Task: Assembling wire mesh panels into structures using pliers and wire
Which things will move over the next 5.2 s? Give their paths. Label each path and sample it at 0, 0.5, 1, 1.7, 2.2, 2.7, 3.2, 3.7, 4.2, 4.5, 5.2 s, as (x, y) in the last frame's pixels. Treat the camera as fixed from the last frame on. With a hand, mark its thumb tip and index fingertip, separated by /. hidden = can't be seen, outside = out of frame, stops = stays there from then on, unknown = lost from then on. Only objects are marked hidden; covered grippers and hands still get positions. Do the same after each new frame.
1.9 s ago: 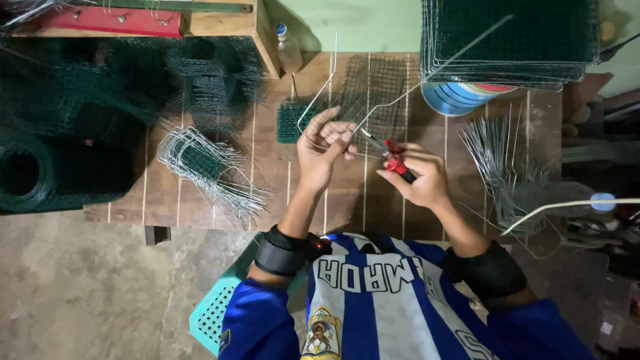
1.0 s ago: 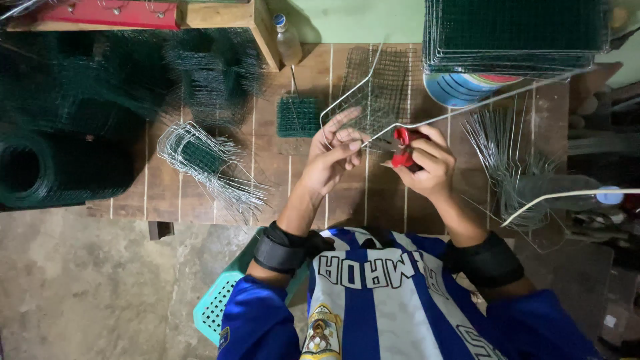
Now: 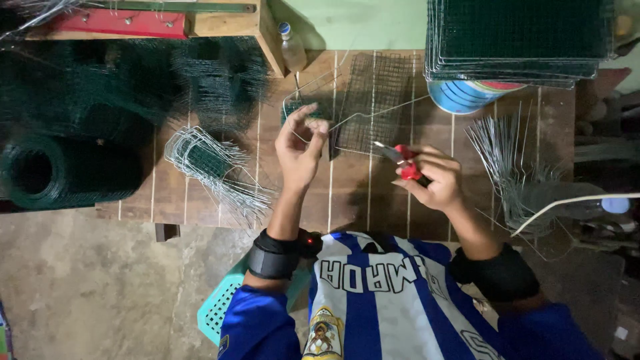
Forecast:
red-handled needle-nose pliers: (403, 161) (403, 112) (413, 116) (424, 115) (445, 107) (420, 110) (428, 102) (432, 107) (419, 103) (384, 134) (372, 141)
bent wire frame with mesh piece: (315, 108) (344, 122) (361, 122) (374, 123) (386, 99) (367, 100) (364, 98) (375, 104) (356, 89) (336, 75) (319, 81)
left hand: (323, 127)/(314, 106) (334, 130)/(337, 124) (349, 155)/(349, 138) (353, 161)/(356, 138) (340, 148)/(332, 147) (372, 133)/(374, 126) (372, 132)/(370, 122) (383, 144)/(376, 139) (361, 128)/(356, 121) (343, 115)/(338, 103) (335, 115)/(326, 105)
right hand: (393, 180)/(401, 169) (379, 153)/(390, 129) (390, 141)/(400, 148) (399, 147)/(420, 148) (406, 132)/(428, 138) (387, 136)/(408, 142) (394, 134)/(413, 139) (393, 138)/(416, 143) (398, 127)/(399, 125) (384, 150)/(380, 147) (367, 158)/(375, 154)

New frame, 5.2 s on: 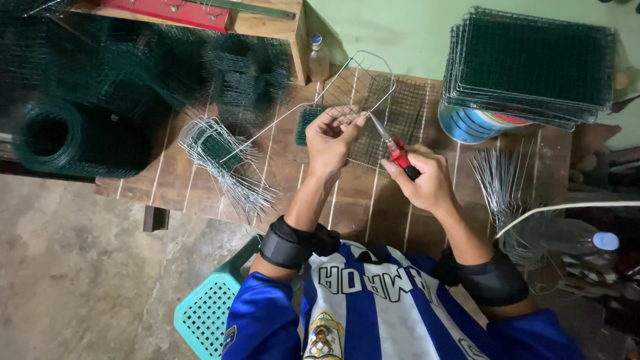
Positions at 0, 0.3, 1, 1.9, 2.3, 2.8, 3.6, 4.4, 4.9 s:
red-handled needle-nose pliers: (395, 149) (393, 149) (396, 150) (411, 153) (411, 157) (411, 158) (402, 162) (390, 165) (395, 162)
bent wire frame with mesh piece: (354, 85) (353, 86) (380, 117) (377, 107) (374, 113) (376, 111) (365, 117) (376, 132) (351, 107)
left hand: (362, 120)/(355, 109) (359, 121)/(353, 111) (361, 129)/(364, 120) (371, 148)/(368, 126) (372, 152)/(373, 131) (373, 152)/(375, 134) (372, 138)/(369, 127) (358, 148)/(367, 129) (356, 137)/(349, 118)
right hand: (387, 164)/(395, 162) (388, 166)/(394, 164) (396, 165)/(396, 174) (396, 167)/(412, 161) (396, 172)/(411, 164) (396, 175)/(413, 162) (393, 176)/(405, 172) (385, 177)/(391, 179) (387, 177)/(392, 169)

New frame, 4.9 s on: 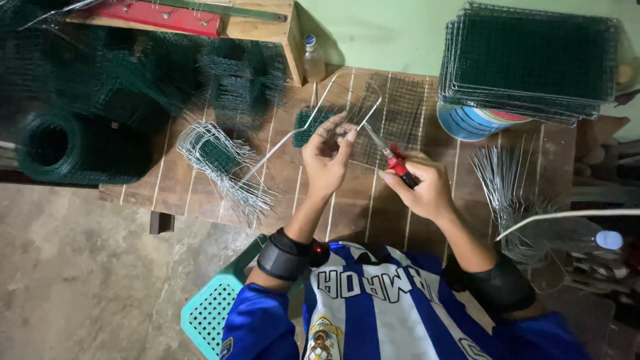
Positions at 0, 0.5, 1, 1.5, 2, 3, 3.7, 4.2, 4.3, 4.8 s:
red-handled needle-nose pliers: (392, 158) (406, 161) (414, 164) (425, 144) (436, 122) (460, 127) (471, 136) (476, 127) (473, 124) (454, 130)
bent wire frame with mesh piece: (346, 104) (366, 106) (388, 122) (364, 110) (387, 110) (414, 128) (429, 131) (427, 121) (424, 115) (429, 102)
left hand: (351, 134)/(344, 115) (363, 146)/(360, 113) (375, 158)/(380, 122) (365, 146)/(353, 114) (383, 147)/(377, 119) (412, 158)/(410, 136) (423, 162)/(426, 138) (407, 153)/(388, 124) (408, 154)/(388, 129) (413, 154)/(404, 109)
right hand: (385, 174)/(390, 165) (393, 174)/(404, 168) (400, 169)/(417, 169) (413, 163)/(415, 158) (410, 144)/(412, 133) (423, 151)/(438, 158) (446, 150)/(448, 146) (449, 138)/(449, 136) (447, 135)/(448, 135) (428, 149)/(429, 140)

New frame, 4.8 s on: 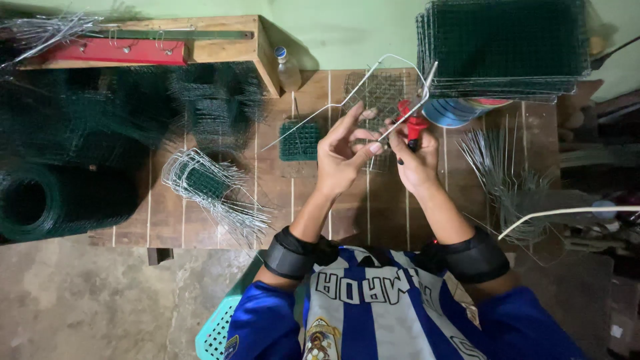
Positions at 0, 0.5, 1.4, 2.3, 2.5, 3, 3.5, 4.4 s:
red-handled needle-nose pliers: (414, 116) (416, 123) (409, 129) (445, 113) (433, 129) (425, 137) stops
bent wire frame with mesh piece: (385, 93) (389, 105) (395, 108) (397, 141) (388, 150) (386, 158) stops
left hand: (377, 145)/(360, 103) (383, 150)/(375, 113) (388, 158)/(374, 115) (362, 173)/(382, 141) (367, 153)/(354, 142) (364, 153)/(361, 136) (357, 147)/(354, 148) (360, 151)/(354, 133)
right hand: (393, 138)/(393, 129) (392, 138)/(393, 131) (396, 152)/(392, 141) (425, 132)/(430, 119) (413, 139)/(415, 139) (407, 147)/(409, 145) stops

